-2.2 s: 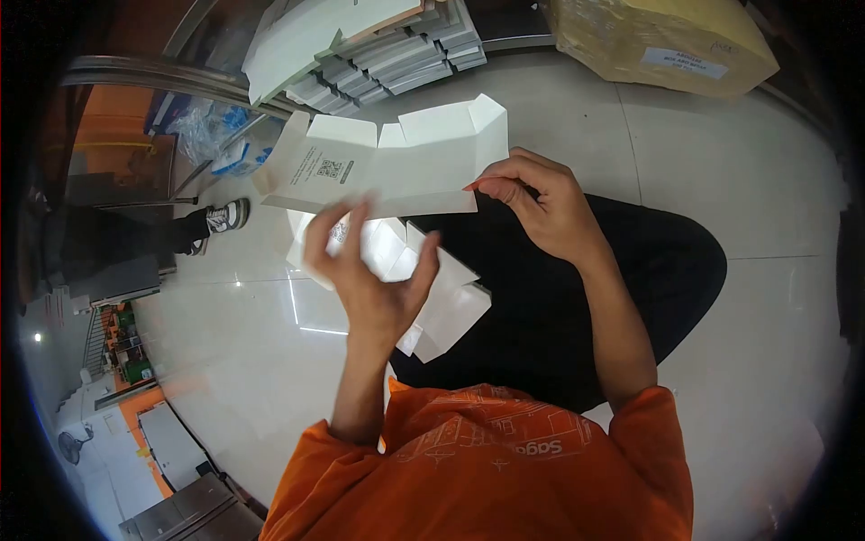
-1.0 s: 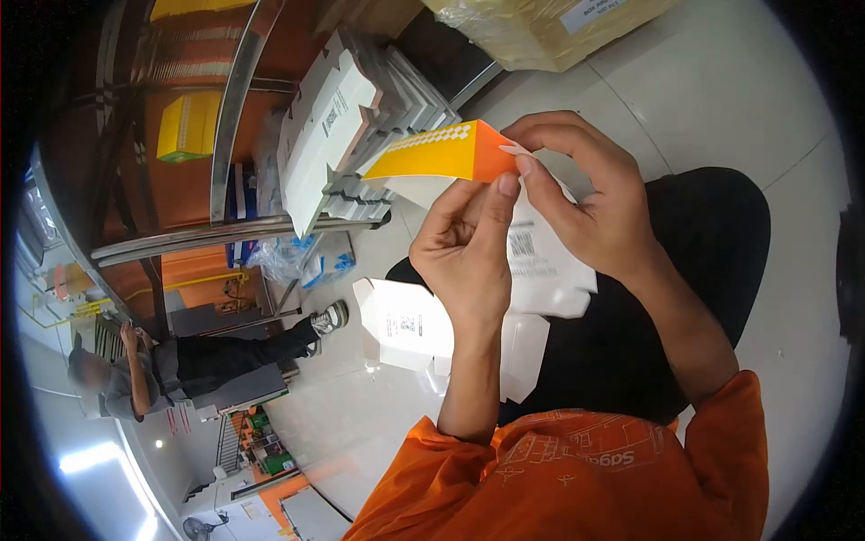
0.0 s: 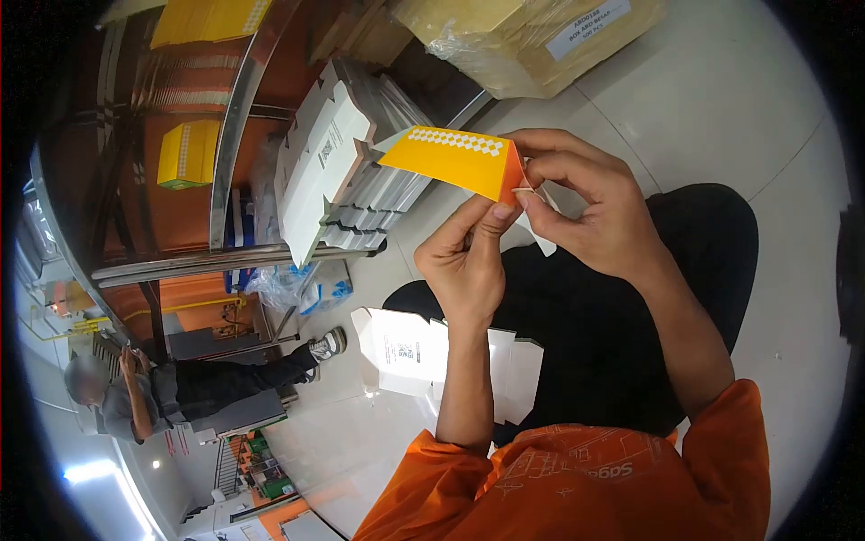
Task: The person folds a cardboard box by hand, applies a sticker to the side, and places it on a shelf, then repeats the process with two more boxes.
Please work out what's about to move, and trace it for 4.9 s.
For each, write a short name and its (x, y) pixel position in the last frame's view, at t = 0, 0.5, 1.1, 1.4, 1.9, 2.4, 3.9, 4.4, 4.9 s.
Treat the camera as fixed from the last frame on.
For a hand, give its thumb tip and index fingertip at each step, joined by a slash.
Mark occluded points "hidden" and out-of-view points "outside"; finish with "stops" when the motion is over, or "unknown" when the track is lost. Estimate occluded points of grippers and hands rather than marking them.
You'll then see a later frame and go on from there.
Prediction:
yellow, orange and green printed cardboard box: (466, 169) (458, 170) (452, 204) (456, 209) (421, 241) (495, 250) (378, 195) (367, 192) (347, 251)
left hand: (504, 197)/(495, 176) (499, 205)/(492, 185) (489, 220)/(480, 205) (492, 227)/(487, 216) (381, 222)/(377, 210) (506, 250)/(518, 256) (472, 245)/(468, 219) (477, 242)/(473, 220) (389, 232)/(385, 205)
right hand: (525, 197)/(524, 172) (517, 207)/(524, 197) (520, 223)/(524, 208) (506, 235)/(526, 221) (496, 259)/(467, 211) (499, 216)/(514, 220) (487, 239)/(491, 226) (488, 243)/(499, 230) (505, 235)/(490, 208)

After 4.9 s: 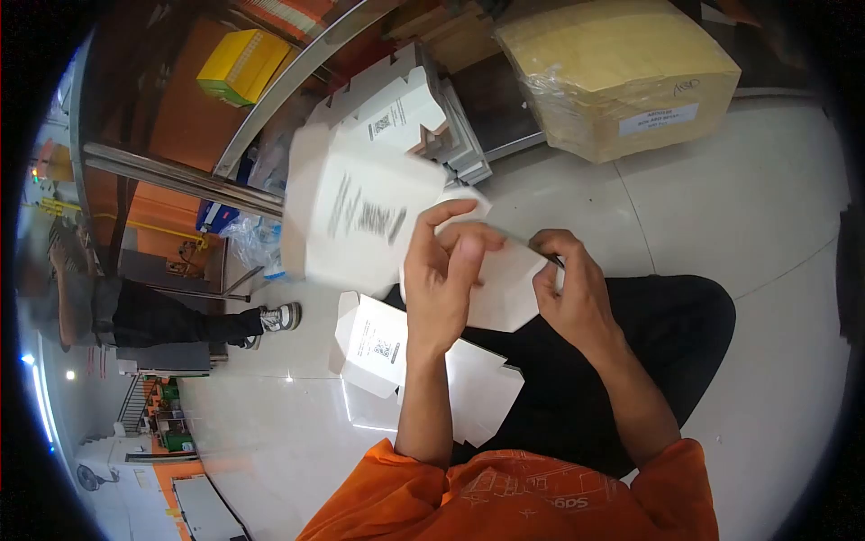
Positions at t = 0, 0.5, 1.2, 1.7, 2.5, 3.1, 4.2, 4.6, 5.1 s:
yellow, orange and green printed cardboard box: (403, 227) (456, 262) (456, 271) (456, 280) (459, 307) (460, 317) (485, 299) (506, 293) (525, 307)
left hand: (480, 225)/(465, 199) (466, 241)/(487, 233) (516, 263)/(505, 248) (481, 279)/(473, 264) (498, 309)/(493, 295) (488, 319)/(480, 309) (483, 290)/(462, 255) (501, 289)/(486, 247) (500, 268)/(493, 235)
right hand: (543, 267)/(548, 239) (542, 263)/(540, 237) (538, 250)/(543, 242) (538, 279)/(550, 270) (532, 290)/(541, 278) (506, 332)/(492, 259) (511, 315)/(500, 278) (534, 314)/(532, 296) (554, 312)/(546, 292)

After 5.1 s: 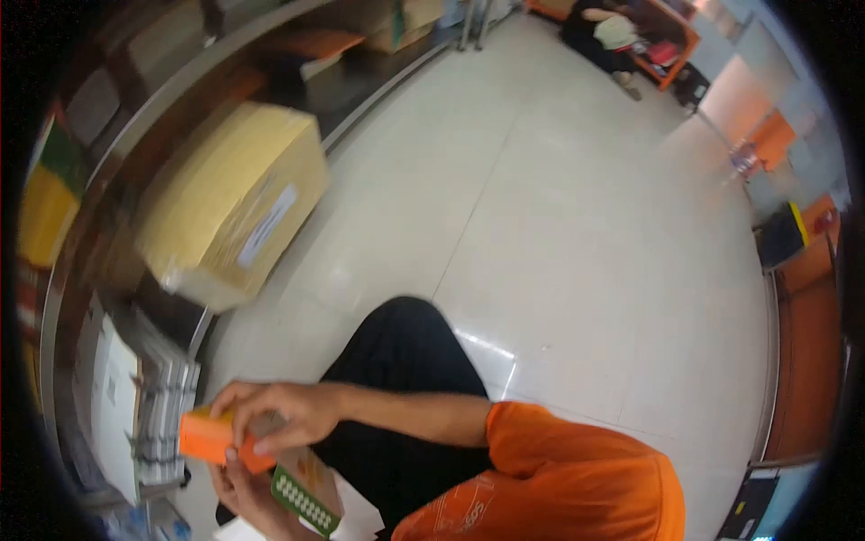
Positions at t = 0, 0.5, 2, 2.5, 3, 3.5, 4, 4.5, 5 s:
yellow, orange and green printed cardboard box: (257, 460) (210, 415) (195, 451) (202, 453) (203, 450) (239, 453) (214, 418) (241, 399) (238, 400)
left hand: (224, 448)/(210, 427) (224, 446)/(208, 428) (218, 459)/(195, 443) (207, 461)/(202, 446) (220, 460)/(214, 443) (269, 428)/(243, 414) (243, 412)/(227, 406) (280, 405)/(281, 397) (252, 393)/(250, 379)
right hand: (264, 452)/(248, 445) (264, 453)/(256, 445) (248, 439)/(225, 446) (254, 442)/(234, 450) (254, 452)/(245, 446) (247, 420)/(227, 411) (242, 411)/(224, 385) (257, 408)/(238, 387) (246, 382)/(248, 376)

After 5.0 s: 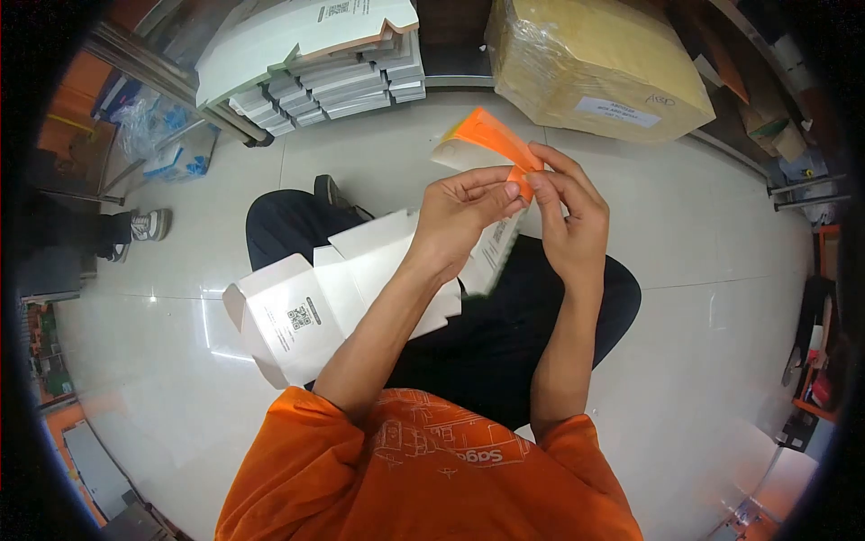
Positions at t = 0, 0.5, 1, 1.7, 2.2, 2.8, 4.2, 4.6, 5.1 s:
yellow, orange and green printed cardboard box: (489, 169) (491, 178) (496, 161) (463, 154) (409, 116) (405, 155) (381, 142) (407, 135) (386, 147)
left hand: (512, 183)/(516, 172) (515, 188)/(517, 172) (518, 186)/(524, 168) (497, 173)/(500, 156) (421, 120)/(428, 111) (503, 213)/(486, 154) (465, 186)/(470, 170) (463, 188)/(473, 171) (457, 189)/(467, 168)
right hand: (535, 175)/(533, 172) (538, 176)/(538, 179) (530, 180)/(531, 172) (513, 177)/(509, 163) (446, 217)/(469, 147) (502, 170)/(498, 172) (482, 190)/(489, 176) (480, 193)/(490, 185) (475, 191)/(483, 180)

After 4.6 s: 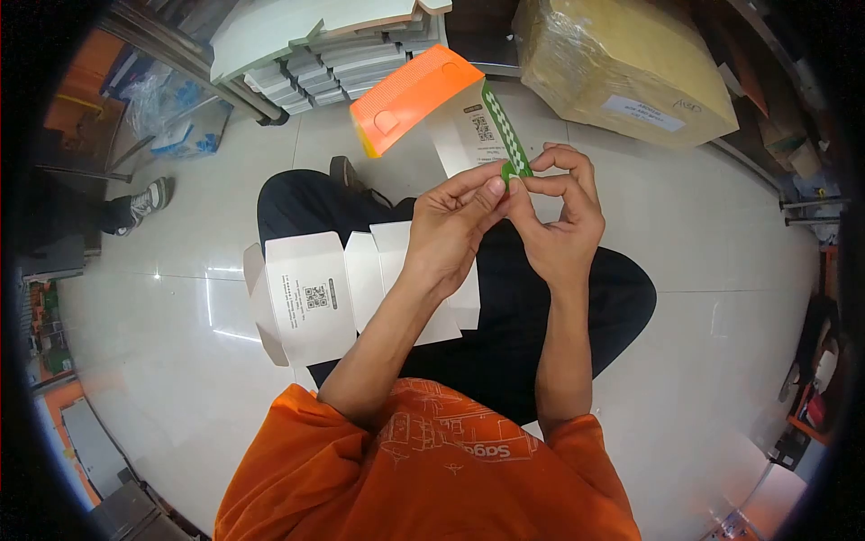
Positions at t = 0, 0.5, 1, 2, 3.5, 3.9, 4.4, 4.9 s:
yellow, orange and green printed cardboard box: (439, 119) (417, 130) (407, 121) (398, 127) (484, 126) (457, 139) (436, 158) (429, 179)
left hand: (495, 179)/(506, 162) (490, 179)/(500, 158) (500, 183)/(503, 155) (491, 180)/(493, 161) (385, 174)/(395, 153) (415, 198)/(433, 176) (423, 206)/(444, 199) (451, 216)/(453, 191)
right hand: (512, 185)/(523, 177) (508, 182)/(517, 172) (509, 181)/(519, 173) (507, 185)/(517, 175) (542, 164)/(545, 156) (512, 178)/(515, 169) (491, 184)/(494, 192) (516, 181)/(520, 194)

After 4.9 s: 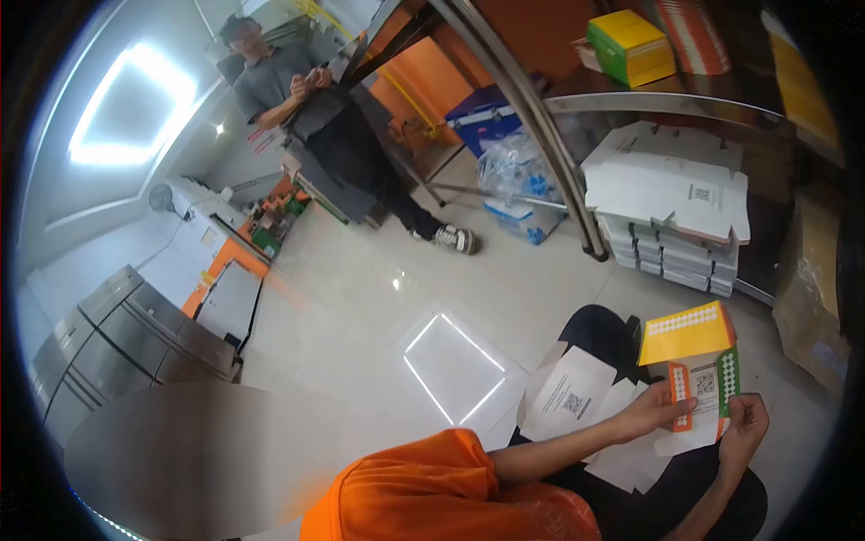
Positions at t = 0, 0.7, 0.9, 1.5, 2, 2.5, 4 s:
yellow, orange and green printed cardboard box: (692, 368) (705, 389) (724, 397) (728, 408) (745, 361) (753, 360) (745, 360)
left hand: (693, 399)/(700, 384) (651, 426)/(663, 411) (689, 436)/(697, 388) (678, 474)/(689, 473) (742, 354)/(742, 330) (755, 364)/(756, 321) (748, 385)/(754, 375)
right hand: (736, 394)/(734, 405) (740, 400)/(728, 416) (745, 403)/(736, 419) (754, 399)/(742, 426) (719, 404)/(766, 373) (755, 399)/(771, 387) (755, 390)/(763, 389)

